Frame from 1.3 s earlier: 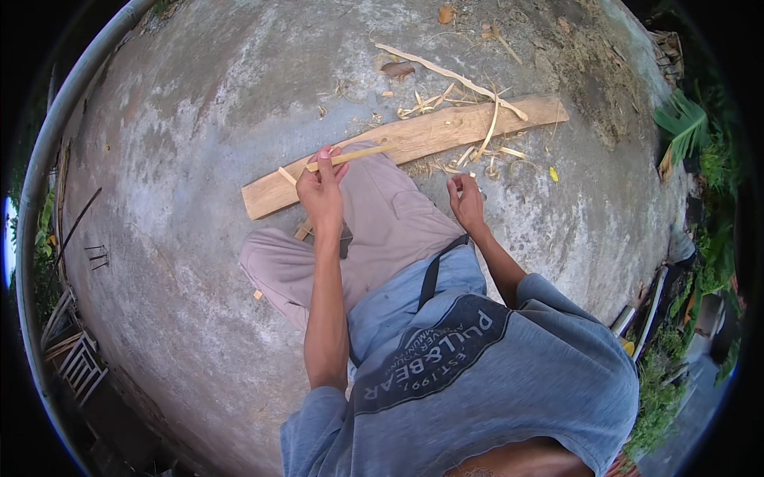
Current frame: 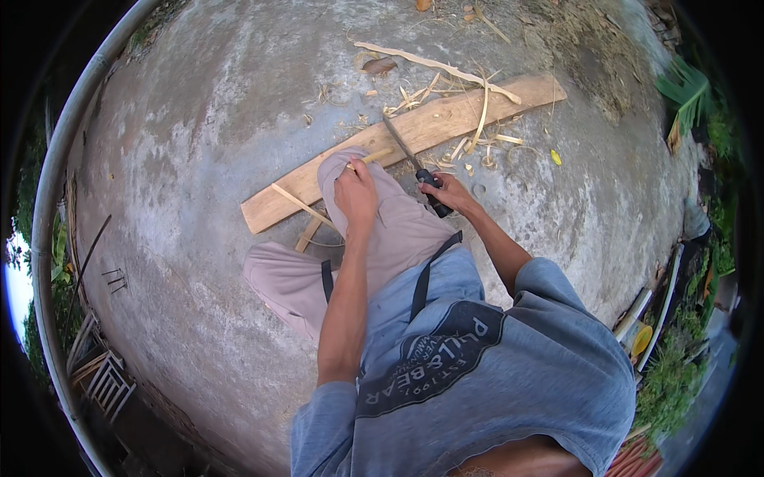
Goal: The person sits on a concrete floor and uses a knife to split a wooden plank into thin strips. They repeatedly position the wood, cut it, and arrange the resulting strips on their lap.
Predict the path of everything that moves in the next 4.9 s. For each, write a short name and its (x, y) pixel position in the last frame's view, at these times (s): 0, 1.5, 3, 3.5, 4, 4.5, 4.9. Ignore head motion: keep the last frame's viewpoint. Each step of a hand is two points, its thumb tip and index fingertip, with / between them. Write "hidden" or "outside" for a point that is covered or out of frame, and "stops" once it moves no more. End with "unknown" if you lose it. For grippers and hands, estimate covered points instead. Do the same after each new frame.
knife with black handle: (414, 162) (395, 161) (404, 162) (427, 150) (353, 136) (444, 94) (394, 149)
short thin wooden strip: (368, 159) (369, 164) (372, 163) (352, 162) (293, 139) (331, 182) (361, 148)
left hand: (356, 158)/(362, 178) (354, 167)/(370, 183) (357, 165)/(368, 182) (332, 160)/(345, 184) (320, 168)/(336, 179) (324, 181)/(330, 187) (352, 150)/(348, 149)
right hand: (420, 185)/(426, 183) (401, 175)/(411, 182) (409, 179)/(421, 184) (422, 176)/(434, 175) (339, 176)/(343, 176) (426, 130)/(441, 134) (397, 169)/(412, 174)

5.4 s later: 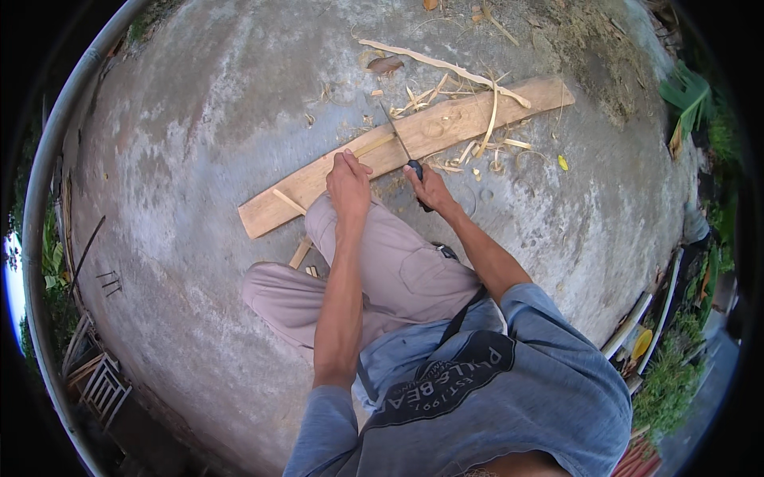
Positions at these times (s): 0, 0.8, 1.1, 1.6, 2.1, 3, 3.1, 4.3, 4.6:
knife with black handle: (406, 153) (389, 163) (388, 162) (410, 160) (374, 174) (389, 177) (392, 173) (404, 127) (338, 143)
short thin wooden strip: (368, 148) (366, 161) (368, 160) (372, 157) (365, 156) (374, 158) (374, 157) (352, 173) (259, 166)
left hand: (349, 150)/(357, 164) (348, 157)/(354, 167) (353, 159)/(359, 172) (348, 160)/(356, 174) (340, 158)/(353, 174) (359, 158)/(365, 171) (360, 158)/(365, 172) (304, 172)/(318, 185) (307, 185)/(321, 177)
right hand: (407, 168)/(419, 181) (391, 180)/(403, 190) (393, 183)/(406, 194) (413, 177)/(425, 182) (389, 201)/(404, 200) (409, 201)/(421, 211) (413, 197)/(423, 209) (403, 170)/(423, 156) (332, 188)/(347, 177)

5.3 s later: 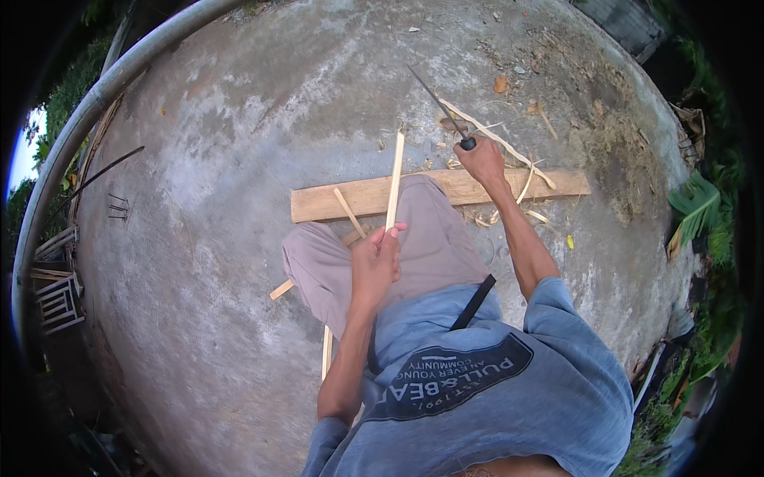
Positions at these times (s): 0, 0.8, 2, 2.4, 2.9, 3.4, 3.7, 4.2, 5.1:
knife with black handle: (449, 117) (382, 214) (380, 208) (353, 213) (360, 204) (401, 138) (374, 172) (366, 188) (382, 178)
short thin wooden strip: (395, 187) (378, 195) (332, 221) (344, 211) (356, 229) (362, 236) (369, 228) (364, 228) (340, 236)
left hand: (392, 225)/(402, 227) (380, 232)/(393, 233) (359, 230)/(360, 220) (350, 221)/(357, 213) (360, 240)/(369, 231) (368, 255)/(375, 245) (374, 254)/(375, 243) (366, 248)/(372, 246) (317, 238)/(347, 219)
right hand: (450, 158)/(458, 159) (419, 211)/(424, 205) (366, 222)/(375, 234) (387, 229)/(398, 223) (399, 213)/(407, 209) (415, 175)/(421, 170) (404, 196)/(411, 191) (398, 202)/(404, 194) (381, 210)/(385, 206)

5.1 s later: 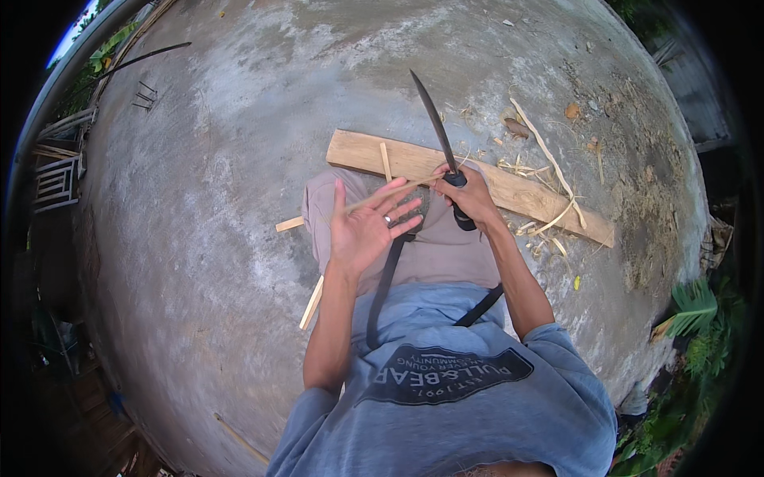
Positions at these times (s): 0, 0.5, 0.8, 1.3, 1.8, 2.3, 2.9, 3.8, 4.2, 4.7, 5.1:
knife with black handle: (448, 153) (433, 138) (406, 199) (474, 124) (472, 140) (514, 163) (500, 199) stops
short thin wooden strip: (384, 194) (426, 200) (415, 172) (412, 194) (415, 191) (403, 216) (369, 217) (407, 166) (409, 164) (380, 124) (421, 128)
short thin wooden strip: (387, 169) (387, 169) (387, 169) (387, 169) (387, 169) (387, 169) (387, 169) (399, 170) (406, 168) (373, 128) (412, 129)
pair of long wooden strips: (318, 292) (318, 292) (318, 292) (318, 292) (318, 292) (318, 292) (318, 292) (310, 294) (314, 295) (310, 206) (379, 208)
left hand: (364, 189)/(399, 179) (414, 220)/(423, 227) (414, 208)/(420, 217) (413, 233)/(420, 243) (415, 235)/(419, 243) (391, 254)/(400, 257) (353, 244)/(348, 238) (333, 279)/(318, 271) (328, 280)/(325, 274) (320, 236)/(317, 230) (366, 238)/(365, 232)
right hand: (433, 183)/(437, 180) (448, 169)/(455, 157) (439, 213)/(447, 206) (482, 159)/(487, 155) (482, 176)/(487, 173) (509, 192)/(518, 198) (500, 190)/(511, 181) (396, 198)/(407, 198) (406, 181)/(407, 186) (383, 158)/(383, 171) (408, 163)/(406, 169)

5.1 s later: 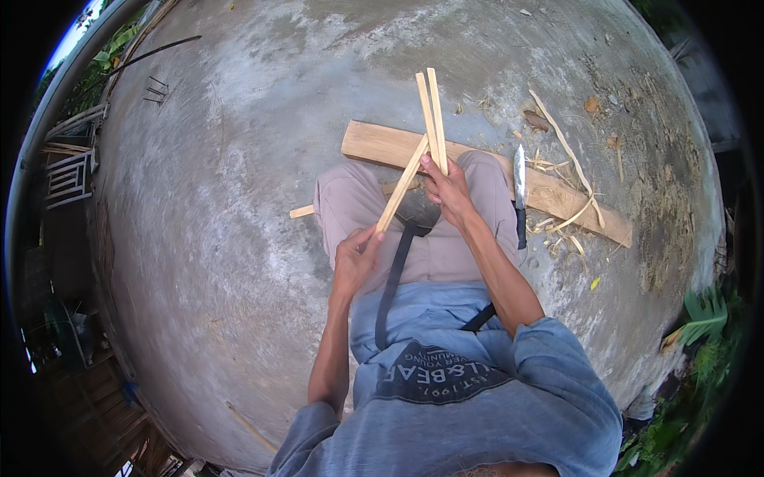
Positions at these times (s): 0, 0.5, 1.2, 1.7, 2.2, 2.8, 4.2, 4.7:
short thin wooden strip: (438, 120) (445, 131) (453, 131) (453, 131) (454, 134) (447, 134) (455, 126) (406, 166)
short thin wooden strip: (429, 122) (436, 130) (443, 130) (442, 130) (445, 132) (439, 135) (448, 127) (404, 170)
pair of long wooden strips: (393, 205) (394, 221) (394, 223) (396, 223) (396, 227) (400, 230) (405, 222) (341, 247)
left hand: (381, 233)/(380, 226) (381, 233)/(389, 247) (381, 235)/(390, 256) (385, 239)/(396, 238) (392, 244)/(399, 241) (394, 242)/(402, 243) (397, 219)/(402, 235) (395, 232)/(386, 232)
right hand: (424, 157)/(422, 163) (427, 160)/(424, 164) (429, 160)/(427, 164) (427, 161)/(427, 165) (426, 162)/(426, 164) (427, 158)/(418, 160) (435, 149)/(431, 159) (433, 194)/(435, 191)

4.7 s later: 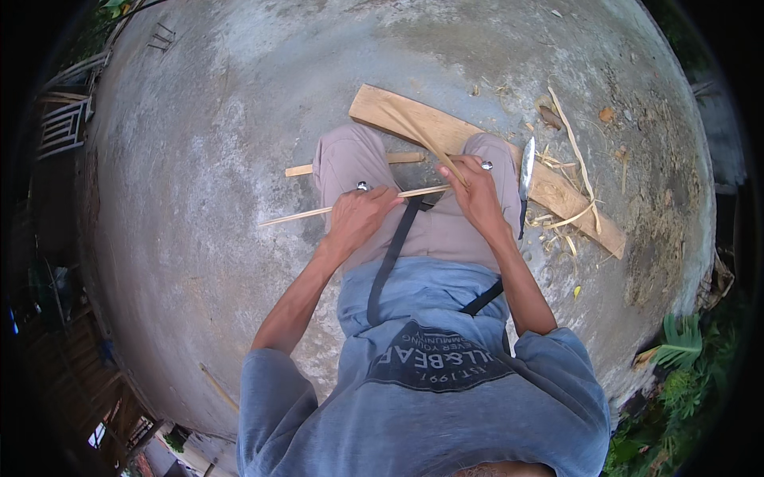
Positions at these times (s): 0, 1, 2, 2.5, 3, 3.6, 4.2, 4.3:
short thin wooden strip: (423, 136) (411, 186) (407, 160) (410, 169) (490, 175) (473, 166) (457, 169) (456, 169)
short thin wooden strip: (418, 141) (409, 188) (404, 171) (409, 178) (478, 175) (454, 166) (438, 174) (437, 174)
pair of long wooden strips: (355, 206) (357, 201) (357, 188) (367, 201) (380, 197) (386, 184) (383, 190) (382, 190)
left hand: (401, 202)/(391, 201) (410, 208)/(408, 197) (418, 199)/(412, 185) (425, 208)/(424, 198) (437, 197)/(425, 199) (437, 162)/(429, 173) (441, 157)/(424, 174) (441, 157)/(423, 174)
right hand: (447, 169)/(448, 166) (438, 206)/(437, 199) (434, 193)/(440, 195) (433, 196)/(439, 209) (484, 201)/(470, 208) (467, 204)/(460, 207) (457, 207)/(452, 211) (455, 207)/(450, 212)

